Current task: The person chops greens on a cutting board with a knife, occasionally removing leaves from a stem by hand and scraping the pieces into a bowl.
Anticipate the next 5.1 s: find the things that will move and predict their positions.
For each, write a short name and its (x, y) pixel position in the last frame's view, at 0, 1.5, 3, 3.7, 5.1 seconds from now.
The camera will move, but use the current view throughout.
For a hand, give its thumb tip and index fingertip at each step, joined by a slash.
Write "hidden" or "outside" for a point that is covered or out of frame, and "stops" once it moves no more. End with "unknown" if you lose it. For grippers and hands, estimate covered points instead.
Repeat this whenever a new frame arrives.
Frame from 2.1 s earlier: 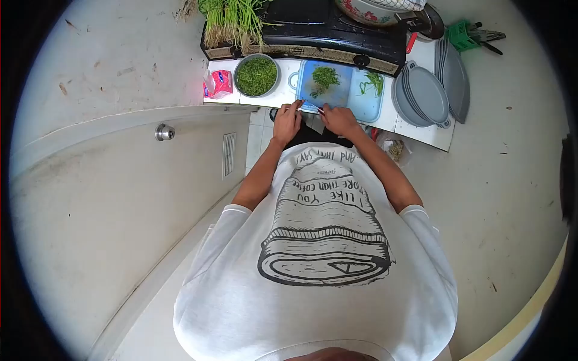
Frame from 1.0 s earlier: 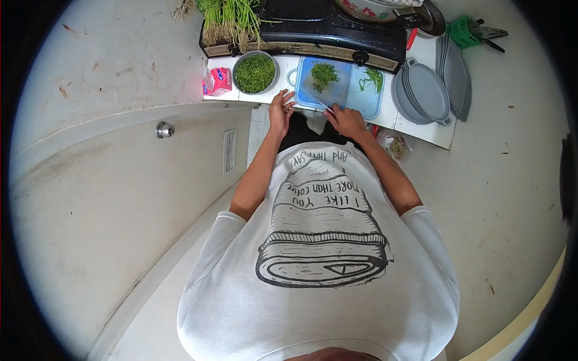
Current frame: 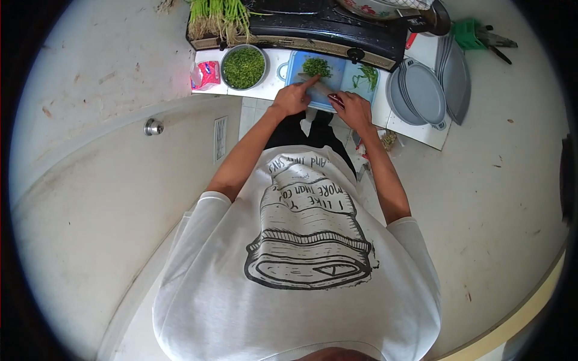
kitchen knife with red handle: (329, 93) (327, 93) (358, 124) stops
left hand: (308, 99)/(320, 74) (303, 86)/(312, 68) (352, 82)/(361, 78) (359, 85)/(362, 83) (354, 85)/(360, 84)
right hand: (333, 101)/(340, 98) (329, 105)/(339, 109) (353, 135)/(352, 141) stops

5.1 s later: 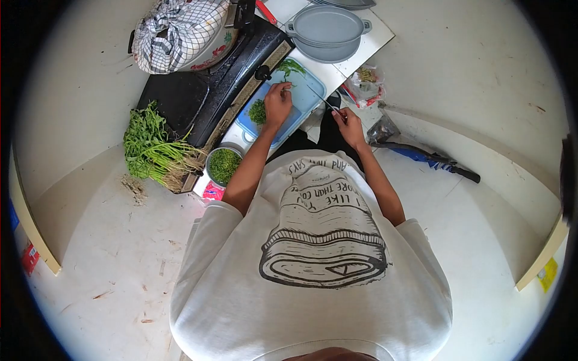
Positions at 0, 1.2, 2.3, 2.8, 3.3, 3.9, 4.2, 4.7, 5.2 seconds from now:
kitchen knife with red handle: (326, 102) (329, 94) (280, 62) (268, 71) (261, 100) (283, 117) (283, 124) stops
thin green stem: (289, 86) (292, 82) (282, 90) (275, 97) (265, 123) (263, 133) stops
left hand: (288, 90)/(290, 83) (294, 84)/(293, 80) (288, 97)/(284, 88) (270, 117)/(268, 111) (270, 129)/(269, 125) (264, 139)/(263, 135) stops
right hand: (334, 113)/(339, 115) (335, 106)/(340, 111) (288, 90)/(286, 91) (276, 95)/(277, 93) (268, 123)/(267, 118) (294, 124)/(300, 118) stops

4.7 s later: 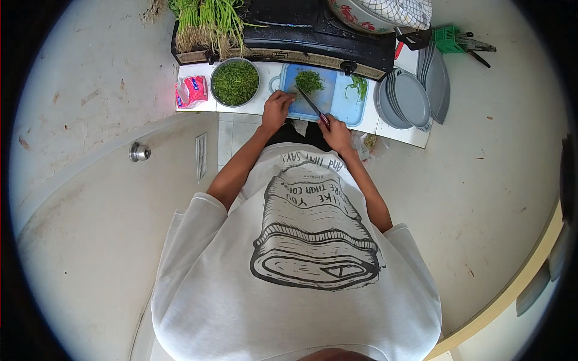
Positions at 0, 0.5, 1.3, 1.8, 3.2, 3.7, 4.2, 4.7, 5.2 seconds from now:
kitchen knife with red handle: (315, 108) (315, 108) (315, 111) (305, 106) (303, 106) stops
right hand: (319, 122)/(325, 122) (320, 123)/(327, 123) (318, 124)/(324, 124) (310, 120)/(318, 118) stops

